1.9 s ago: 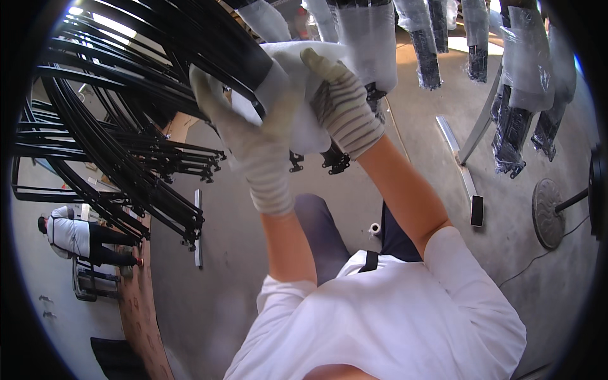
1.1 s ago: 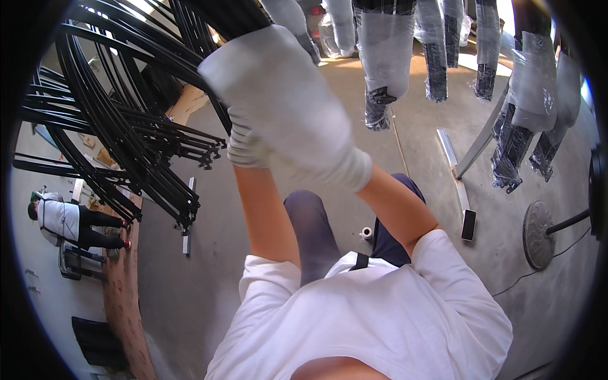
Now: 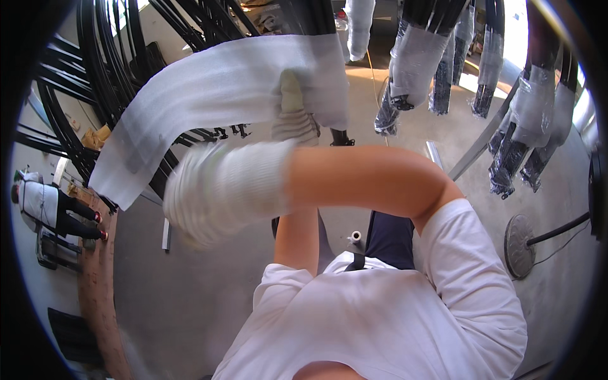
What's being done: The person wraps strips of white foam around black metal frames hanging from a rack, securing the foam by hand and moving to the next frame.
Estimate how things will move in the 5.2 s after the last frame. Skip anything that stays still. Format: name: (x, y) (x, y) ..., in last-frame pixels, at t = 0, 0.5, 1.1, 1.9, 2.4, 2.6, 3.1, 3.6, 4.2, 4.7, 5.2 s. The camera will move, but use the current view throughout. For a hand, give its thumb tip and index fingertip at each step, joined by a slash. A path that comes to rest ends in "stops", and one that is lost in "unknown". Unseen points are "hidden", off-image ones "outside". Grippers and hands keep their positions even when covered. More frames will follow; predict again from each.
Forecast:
white foam strip: (223, 84) (215, 86) (223, 91) (294, 126) (283, 116) (266, 114) (273, 118) (274, 101) (269, 102) (259, 104) (259, 106)
bundle of black metal frames: (306, 17) (273, 19) (267, 34) (273, 63) (286, 62) (267, 64) (262, 80) (274, 65) (265, 68) (272, 60) (258, 66)
left hand: (300, 124)/(283, 111) (339, 103)/(320, 88) (244, 93)/(249, 85) (305, 134)/(306, 126) (307, 133)/(310, 122) (295, 123)/(298, 111) (282, 104)/(289, 94) (286, 102)/(290, 93) (296, 96)/(295, 90) (293, 90)/(285, 85) (288, 92)/(286, 83)
right hand: (216, 115)/(220, 95) (252, 46)/(258, 39) (247, 53)/(253, 45) (239, 52)/(249, 52) (286, 87)/(301, 74) (276, 93)/(292, 76) (268, 100)/(271, 84) (273, 83)/(272, 68) (276, 78)/(278, 66) (284, 71)/(281, 59) (284, 77)/(290, 73)

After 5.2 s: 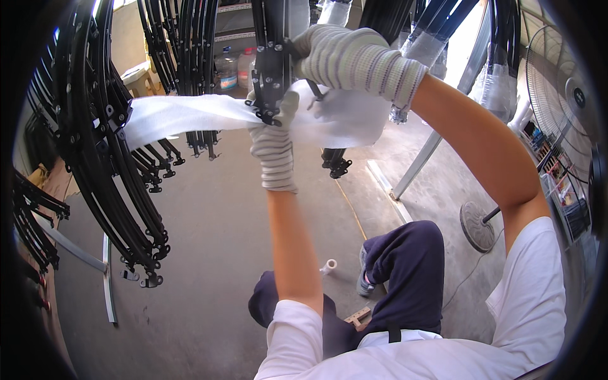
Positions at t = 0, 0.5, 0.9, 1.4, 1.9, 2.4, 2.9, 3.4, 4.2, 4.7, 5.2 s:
white foam strip: (242, 112) (247, 109) (246, 116) (241, 114) (238, 66) (227, 17) (210, 35) (231, 54) (227, 50) (227, 53) (229, 23)
bundle of black metal frames: (273, 49) (296, 36) (301, 32) (319, 21) (326, 12) (316, 13) (292, 24) (295, 22) (303, 21) (343, 23) (338, 19)
left hand: (285, 94)/(277, 86) (274, 103)/(270, 88) (279, 99)/(269, 79) (272, 93)/(268, 79) (276, 70)/(282, 60) (257, 41)/(261, 30) (235, 20)/(253, 31) (286, 70)/(283, 62) (277, 48)/(282, 47) (257, 48)/(266, 48) (255, 34)/(267, 24)
right hand: (308, 64)/(309, 63) (294, 62)/(294, 44) (285, 44)/(286, 45) (292, 40)/(288, 52) (300, 66)/(302, 62) (319, 49)/(323, 38) (336, 54)/(343, 49) (332, 64)/(342, 65) (329, 58)/(337, 38) (379, 66)/(364, 62) (358, 81)/(353, 48)

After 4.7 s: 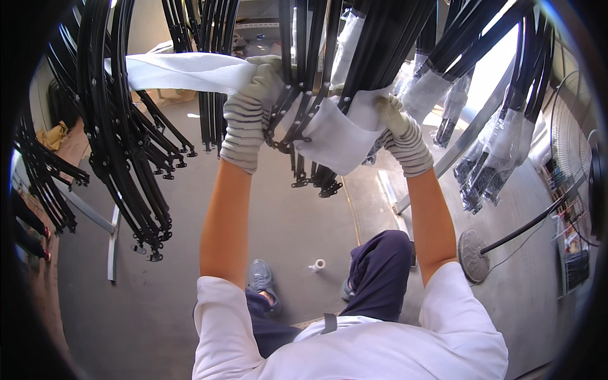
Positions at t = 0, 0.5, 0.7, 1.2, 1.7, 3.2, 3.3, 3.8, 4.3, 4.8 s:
white foam strip: (233, 76) (228, 59) (260, 59) (254, 53) (240, 54) (265, 37) (257, 34) (237, 14) (270, 78) (276, 81)
bundle of black metal frames: (342, 52) (328, 56) (331, 56) (328, 53) (318, 55) (423, 29) (421, 29) (412, 59) (412, 59) (393, 54)
left hand: (261, 70)/(271, 69) (252, 68)/(265, 56) (256, 59)/(286, 56) (281, 67)/(305, 73) (271, 62)/(286, 68) (296, 73)/(295, 63) (292, 72)/(293, 63) (299, 24)/(302, 34) (328, 112)/(326, 101) (295, 93)/(307, 70)
right hand: (370, 100)/(357, 93) (334, 123)/(341, 85) (337, 124)/(348, 87) (337, 102)/(352, 88) (307, 108)/(336, 85) unknown

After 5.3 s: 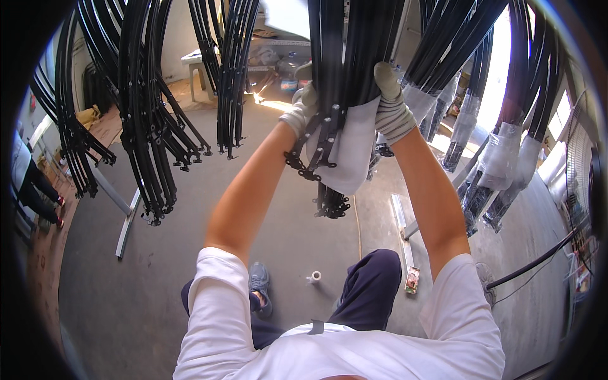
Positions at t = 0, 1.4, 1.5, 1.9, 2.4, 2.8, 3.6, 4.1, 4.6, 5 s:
white foam strip: (350, 147) (357, 138) (363, 140) (393, 152) (318, 118) (298, 147) (335, 114) (335, 124) stops
bundle of black metal frames: (347, 65) (334, 63) (331, 62) (335, 68) (334, 73) (319, 116) (347, 73) (341, 75) (349, 73) (347, 69)
left hand: (320, 70)/(327, 72) (308, 97)/(334, 81) (312, 99)/(341, 72) (323, 99)/(348, 86) (267, 137)/(288, 120) (274, 162)/(282, 144) (298, 128)/(298, 119) (307, 107)/(313, 109) (326, 115)/(336, 121) (317, 128)/(326, 126)
right hand: (387, 66)/(328, 65) (375, 112)/(360, 104) (382, 139)/(378, 127) (423, 131)/(409, 121) (235, 105)/(252, 98) (236, 90)/(241, 99) (241, 103)/(253, 101) (351, 94)/(343, 95) (348, 99)/(332, 99) (382, 101)/(372, 94)

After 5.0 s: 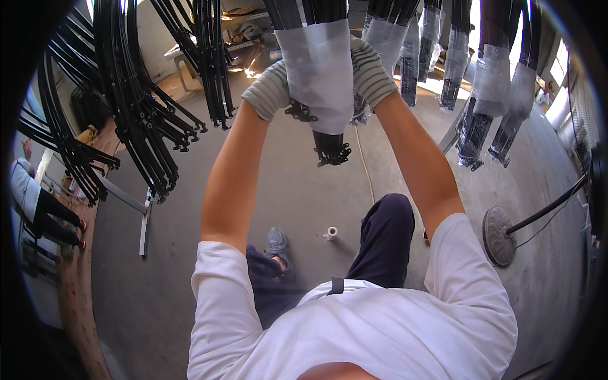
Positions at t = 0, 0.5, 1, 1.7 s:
white foam strip: (318, 74) (318, 99) (316, 100) (314, 72)
bundle of black metal frames: (310, 19) (323, 104) (320, 103) (304, 13)
left hand: (301, 82)/(310, 79) (301, 53)/(310, 54) (281, 49)/(288, 47) (273, 132)/(267, 117)
right hand: (351, 40)/(339, 35) (351, 42)/(356, 29) (347, 49)/(347, 42) (349, 52)/(353, 45)

